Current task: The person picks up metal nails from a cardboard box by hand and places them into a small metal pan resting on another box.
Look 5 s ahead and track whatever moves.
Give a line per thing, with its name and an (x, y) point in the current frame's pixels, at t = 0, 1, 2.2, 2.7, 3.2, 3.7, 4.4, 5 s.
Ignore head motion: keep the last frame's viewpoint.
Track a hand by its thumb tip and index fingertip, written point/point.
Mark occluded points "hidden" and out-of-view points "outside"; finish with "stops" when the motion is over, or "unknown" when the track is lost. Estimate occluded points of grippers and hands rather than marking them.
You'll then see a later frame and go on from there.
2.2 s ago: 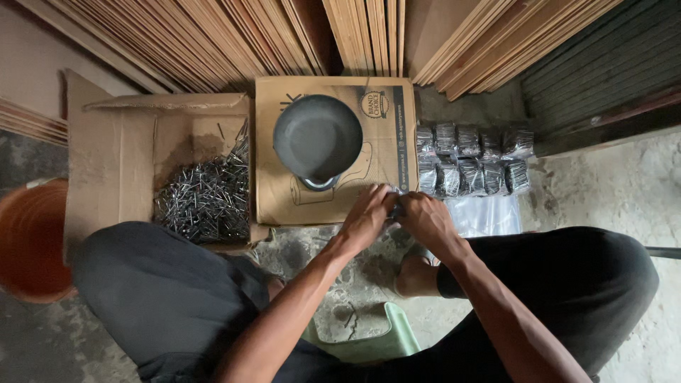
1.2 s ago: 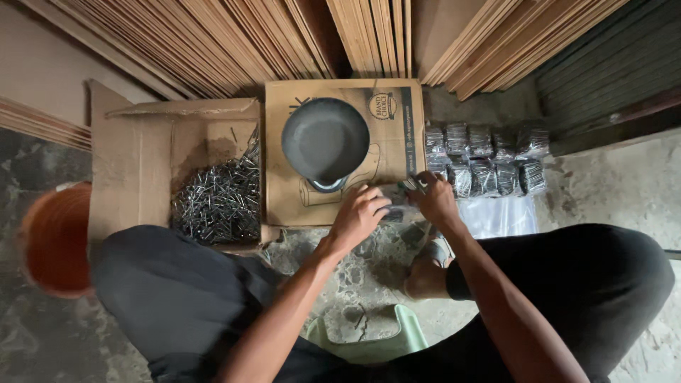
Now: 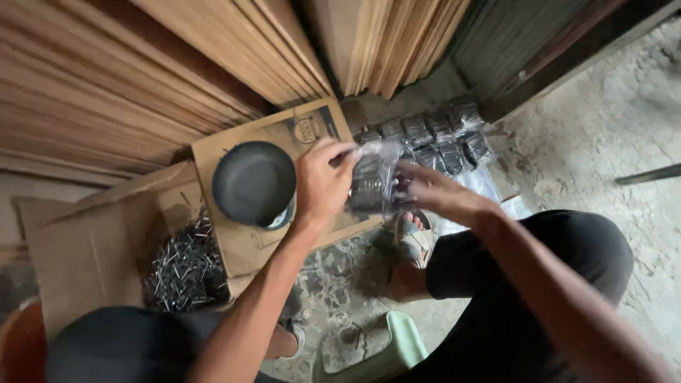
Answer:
clear plastic bag of nails: (372, 182) (440, 122) (407, 140) stops
small bunch of metal nails: hidden hidden hidden hidden hidden hidden (135, 279) (169, 275)
left hand: (358, 152)/(357, 148) (427, 106)/(424, 106) (376, 227)/(406, 196) (224, 351)/(229, 330) (212, 320)/(210, 317) (177, 277)/(175, 266) (140, 280)/(155, 291) (174, 276)/(177, 263)
right hand: (401, 188)/(391, 161) (442, 119)/(450, 131) (416, 143)/(404, 142) (208, 257)/(207, 253) (202, 315)/(203, 305) (217, 304)/(223, 306) (217, 297)/(219, 297) (170, 281)/(170, 280)

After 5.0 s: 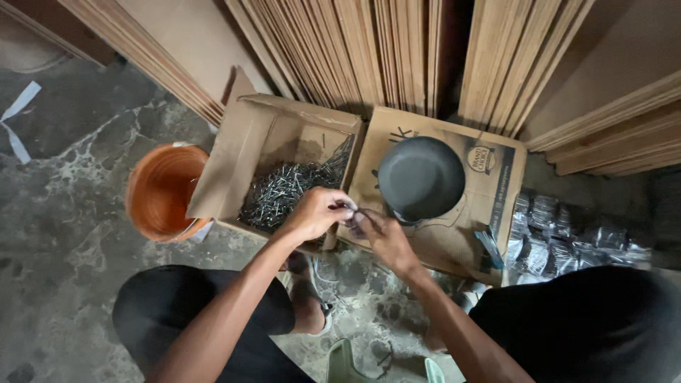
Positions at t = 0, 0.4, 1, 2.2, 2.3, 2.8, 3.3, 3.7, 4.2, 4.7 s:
small bunch of metal nails: (347, 211) (384, 199) (408, 170) (408, 170) (408, 170) (408, 170) (408, 170) hidden hidden hidden
small bunch of metal nails: hidden hidden hidden (292, 185) (295, 180) (354, 217) (397, 191) (413, 185) hidden hidden
left hand: (350, 214)/(356, 205) (383, 201)/(383, 181) (297, 225)/(299, 222) (293, 196)/(292, 196) (296, 196)/(298, 194) (346, 227)/(352, 219) (357, 192)/(357, 181) (293, 218)/(298, 212) (299, 218)/(300, 211) (291, 207)/(290, 207)
right hand: (353, 218)/(346, 216) (394, 204)/(388, 203) (391, 212)/(386, 204) (369, 231)/(362, 222) (365, 231)/(359, 223) (355, 220)/(353, 206) (416, 215)/(397, 199) (391, 211)/(385, 199) (367, 227)/(363, 221) (372, 227)/(365, 218)

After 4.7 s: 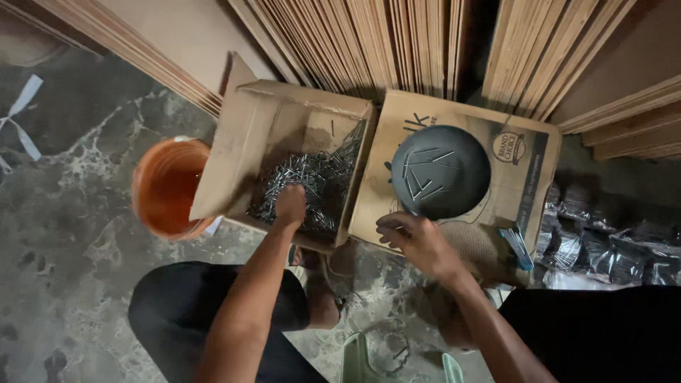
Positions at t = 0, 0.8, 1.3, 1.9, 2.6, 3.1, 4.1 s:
small bunch of metal nails: (295, 186) (381, 224) (420, 198) hidden hidden hidden hidden
small bunch of metal nails: hidden hidden hidden hidden hidden (285, 178) (400, 208)
left hand: (299, 200)/(299, 200) (381, 223)/(384, 210) (377, 184)/(378, 166) (309, 214)/(312, 208) (309, 218)/(310, 219) (295, 197)/(291, 194) (394, 213)/(393, 194)
right hand: (384, 232)/(377, 221) (385, 210)/(375, 211) (420, 199)/(413, 186) (391, 219)/(384, 206) (391, 223)/(384, 214) (393, 230)/(385, 220) (421, 206)/(416, 200)

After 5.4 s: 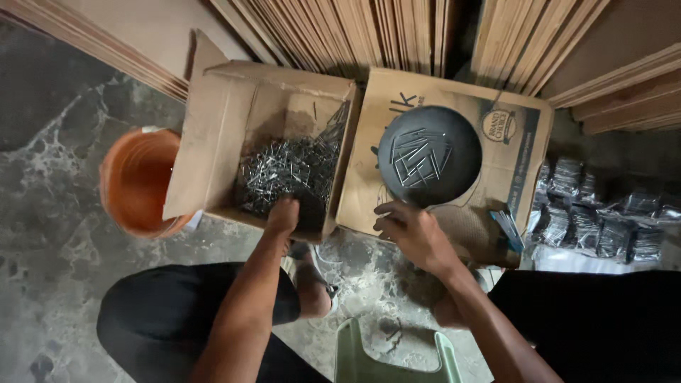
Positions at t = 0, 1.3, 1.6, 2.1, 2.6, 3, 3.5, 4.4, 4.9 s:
small bunch of metal nails: hidden hidden (293, 204) (365, 226) (415, 192) hidden hidden hidden hidden
small bunch of metal nails: hidden hidden hidden hidden hidden hidden hidden (358, 188) (405, 196)
left hand: (295, 210)/(295, 210) (291, 205)/(290, 206) (299, 210)/(302, 210) (359, 233)/(369, 220) (337, 197)/(335, 171) (308, 218)/(307, 211) (310, 213)/(309, 216) (357, 200)/(358, 189) (364, 174)/(356, 155)
right hand: (378, 222)/(375, 212) (378, 219)/(377, 210) (379, 227)/(374, 217) (373, 239)/(365, 240) (414, 198)/(422, 177) (373, 221)/(367, 209) (377, 221)/(367, 212) (374, 213)/(368, 210) (417, 196)/(407, 184)

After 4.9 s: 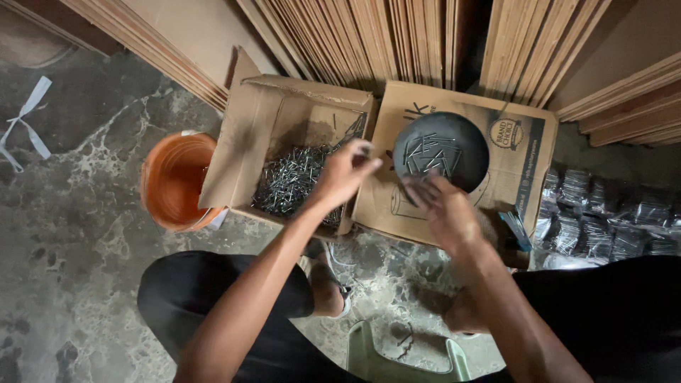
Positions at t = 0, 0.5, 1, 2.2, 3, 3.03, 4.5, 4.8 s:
small bunch of metal nails: hidden hidden hidden (321, 198) (402, 187) (402, 189) hidden hidden
left hand: (381, 164)/(374, 149) (322, 222)/(323, 218) (342, 221)/(344, 227) (319, 204)/(319, 203) (397, 193)/(393, 180) (399, 194)/(396, 182) (332, 201)/(330, 204) (321, 206)/(323, 192)
right hand: (428, 178)/(419, 172) (382, 207)/(376, 202) (386, 210)/(379, 207) (388, 215)/(381, 209) (409, 189)/(411, 186) (407, 190)/(409, 186) (408, 198)/(409, 181) (386, 212)/(381, 207)

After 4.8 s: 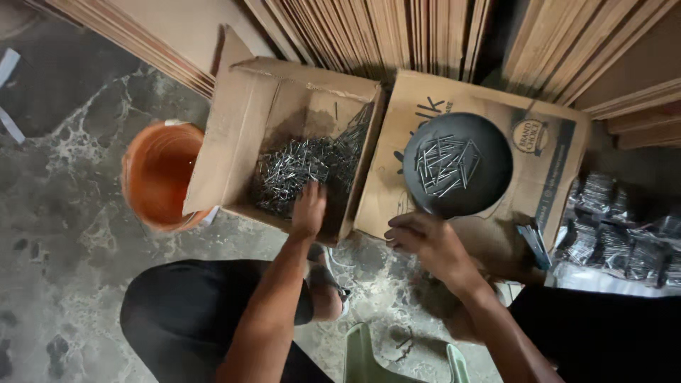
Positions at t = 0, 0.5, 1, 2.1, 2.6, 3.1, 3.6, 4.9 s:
small bunch of metal nails: hidden hidden (307, 183) (440, 177) (438, 178) hidden hidden hidden
left hand: (319, 203)/(322, 188) (322, 189)/(324, 190) (311, 192)/(313, 193) (433, 177)/(434, 156) (428, 187)/(430, 166) (367, 154)/(367, 143) (321, 196)/(324, 187) (403, 223)/(410, 204)
right hand: (394, 229)/(387, 221) (380, 235)/(376, 228) (376, 243)/(372, 237) (441, 195)/(438, 188) (448, 189)/(449, 174) (451, 199)/(459, 178) (383, 232)/(376, 224) (393, 200)/(390, 199)

